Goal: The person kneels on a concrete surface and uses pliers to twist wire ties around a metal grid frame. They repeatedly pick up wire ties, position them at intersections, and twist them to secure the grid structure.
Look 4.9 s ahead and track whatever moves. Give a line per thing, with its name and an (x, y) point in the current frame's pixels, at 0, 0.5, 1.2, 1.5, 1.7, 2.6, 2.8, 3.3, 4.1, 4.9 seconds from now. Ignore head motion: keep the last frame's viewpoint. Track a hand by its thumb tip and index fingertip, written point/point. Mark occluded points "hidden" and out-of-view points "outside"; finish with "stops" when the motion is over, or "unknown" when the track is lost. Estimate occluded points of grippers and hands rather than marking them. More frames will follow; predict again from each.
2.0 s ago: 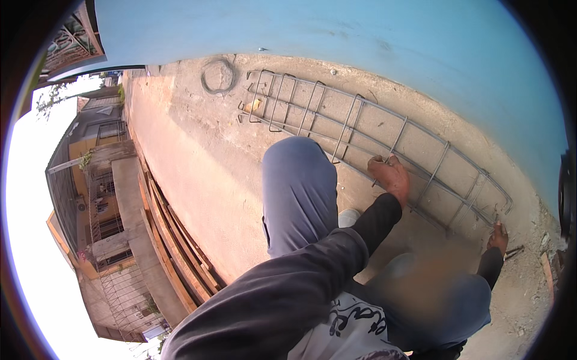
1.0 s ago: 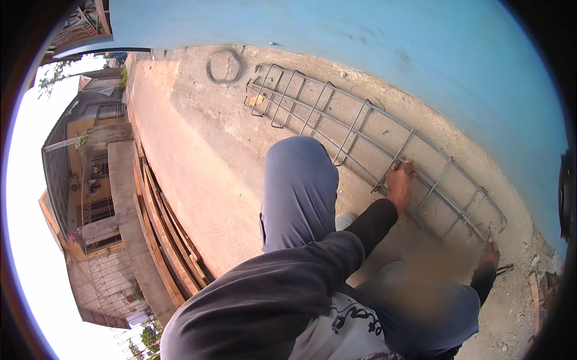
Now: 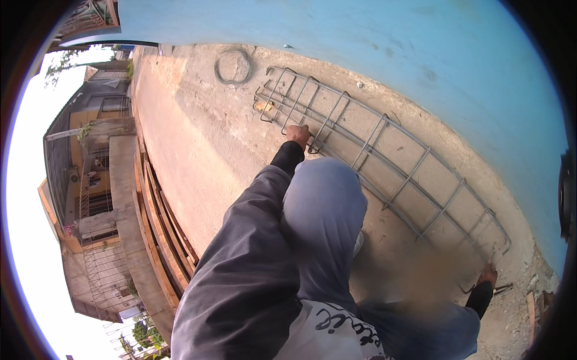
rebar grid frame: (380, 157) (379, 162) (412, 184) (417, 190) (421, 189) (418, 188) (418, 188) (416, 188) (374, 155) (378, 157)
thin tie wire: hidden hidden (476, 233) (489, 249) (491, 252) (494, 259) (493, 278) (464, 265) hidden hidden
left hand: (304, 125)/(305, 132) (291, 138)/(290, 151) (465, 217)/(465, 209) (454, 232)/(457, 224) (455, 233)/(457, 226) (461, 237)/(460, 233) (462, 237)/(461, 233) (464, 239)/(462, 236) (460, 238)/(458, 233) (460, 238)/(454, 231)
right hand: (490, 258)/(485, 261) (488, 251)/(485, 255) (492, 252)/(489, 253) (486, 263)/(485, 259) (484, 273)/(485, 262) (496, 266)/(491, 264) (496, 281)/(492, 276) (457, 270)/(456, 265) (481, 251)/(476, 247) (481, 251)/(475, 248)

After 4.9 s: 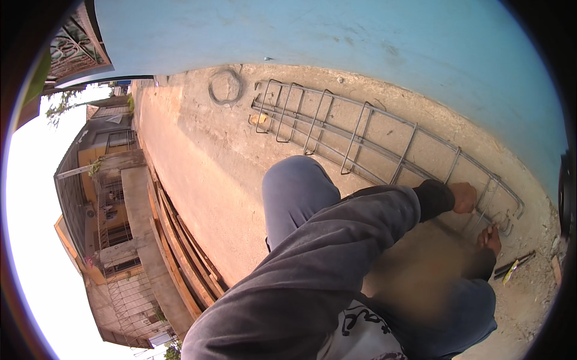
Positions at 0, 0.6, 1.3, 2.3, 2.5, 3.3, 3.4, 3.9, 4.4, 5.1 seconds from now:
rebar grid frame: (374, 147) (375, 148) (414, 169) (413, 166) (413, 166) (410, 165) stops
left hand: (472, 213)/(464, 207) (476, 216)/(469, 209) (478, 218)/(477, 212) (476, 214)/(470, 206) (476, 214)/(469, 208) (477, 213)/(470, 206) (477, 211)/(470, 205) (485, 203)/(472, 211) (486, 209)/(474, 212) (474, 216)/(474, 208)
right hand: (497, 223)/(491, 221) (500, 227)/(495, 224) (484, 236)/(484, 227) (478, 217)/(478, 213) (480, 218)/(479, 214) (478, 213)/(478, 212) (479, 214)/(479, 212) (486, 219)/(484, 216) (480, 211)/(479, 209) (480, 212)/(474, 221)

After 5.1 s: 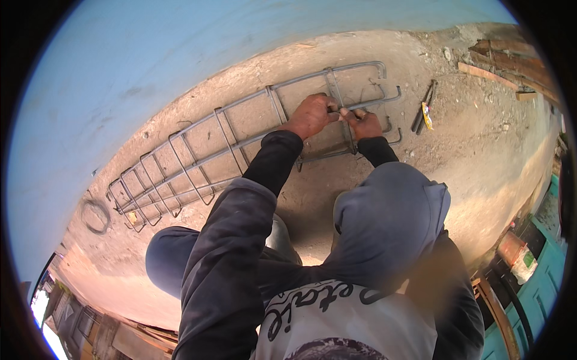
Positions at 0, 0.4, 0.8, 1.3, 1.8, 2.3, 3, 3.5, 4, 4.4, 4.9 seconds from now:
rebar grid frame: (243, 143) (244, 143) (244, 142) (244, 142) (245, 142) (245, 142) (243, 142) (257, 137) (254, 138) stops
thin tie wire: (342, 111) (342, 111) (342, 110) (339, 108) (345, 113) (352, 115) (350, 116) (356, 108) stops
yellow and white wrapper: (426, 116) (426, 116) (426, 116) (426, 116) (426, 116) (426, 116) (426, 116) (426, 116) (426, 116) (420, 127) (411, 140)
left hand: (340, 117)/(335, 111) (339, 119)/(338, 112) (338, 105)/(335, 99) (337, 102)/(336, 100) (342, 117)/(346, 110) (342, 116)/(339, 101) (341, 115)/(339, 107) (334, 116)/(330, 110) (333, 116)/(323, 114) stops
right hand: (342, 110)/(347, 119) (342, 113)/(350, 117) (343, 112)/(350, 114) (339, 113)/(346, 115) (344, 118)/(348, 117) (362, 123)/(362, 124) (354, 124)/(355, 127) (405, 82)/(401, 88) (387, 82)/(386, 94) (411, 105)/(429, 100) (410, 113)/(411, 114)

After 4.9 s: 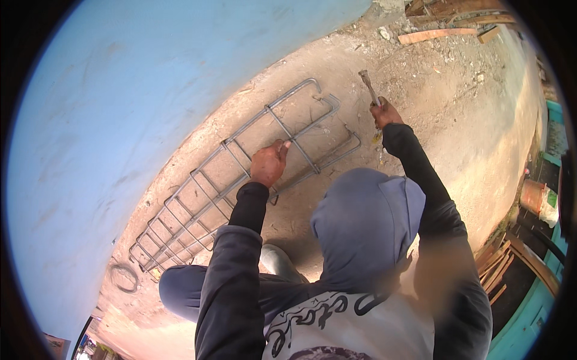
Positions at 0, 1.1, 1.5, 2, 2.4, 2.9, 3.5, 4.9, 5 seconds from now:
long-handled pliers: (372, 94) (299, 119) (298, 121) (282, 144) (312, 131) (317, 130) (311, 150) (314, 143) (315, 145)
yellow and white wrapper: (378, 136) (338, 89) (314, 65) hidden hidden hidden hidden (323, 160) (321, 161)
left hand: (289, 144)/(283, 147) (294, 140)/(291, 141) (294, 140)/(292, 144) (293, 140)/(292, 142) stops
right hand: (369, 110)/(371, 110) (333, 103)/(310, 101) (332, 98)/(323, 96) (325, 126)/(321, 123) (348, 119)/(340, 115) (346, 121)/(341, 115) (329, 151)/(340, 153) (337, 139)/(351, 148) (335, 138)/(347, 146)

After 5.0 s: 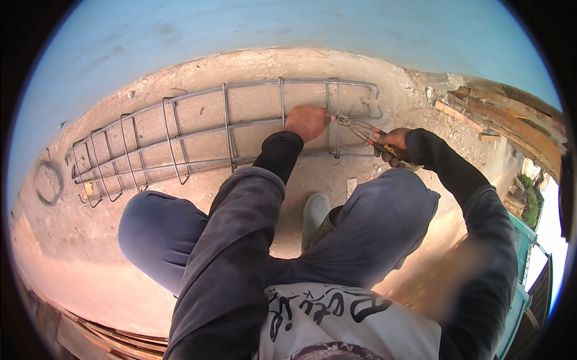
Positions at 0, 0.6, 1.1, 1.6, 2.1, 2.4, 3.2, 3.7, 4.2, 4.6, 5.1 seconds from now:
long-handled pliers: (369, 135) (379, 129) (368, 127) (368, 135) (374, 130) (374, 125) (380, 138) (388, 142) (398, 144) (379, 143) (379, 143)
thin tie wire: hidden hidden hidden hidden hidden hidden hidden (349, 65) (342, 67) (343, 69) (341, 89)
yellow and white wrapper: (390, 150) (355, 144) stops
left hand: (331, 119)/(324, 116) (372, 129)/(373, 116) (325, 117)/(317, 118) (327, 117)/(320, 116) (363, 130)/(364, 121) (364, 128)/(364, 114) (355, 135)/(365, 123) (355, 77)/(353, 86) (336, 84)/(332, 95) (339, 89)/(331, 102) (344, 101)/(329, 102)
right hand: (373, 139)/(374, 150) (391, 137)/(388, 116) (386, 138)/(387, 126) (375, 138)/(380, 155) (379, 143)/(386, 133) (390, 130)/(398, 128) (396, 150)/(390, 162) (401, 161)/(390, 154) (388, 153)/(389, 150) (379, 150)/(390, 143) (356, 107)/(350, 88)

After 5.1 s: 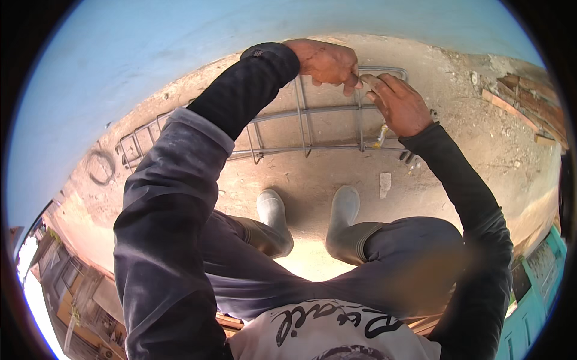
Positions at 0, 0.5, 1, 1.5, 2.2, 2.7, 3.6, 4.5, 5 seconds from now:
thin tie wire: (359, 79) (296, 127) (281, 260) outside outside hidden hidden outside outside
left hand: (360, 93)/(348, 94) (269, 115)/(272, 119) (271, 269)/(279, 257) outside unknown
right hand: (379, 99)/(370, 78) (337, 138)/(333, 133) (294, 265)/(292, 262) outside outside outside unknown

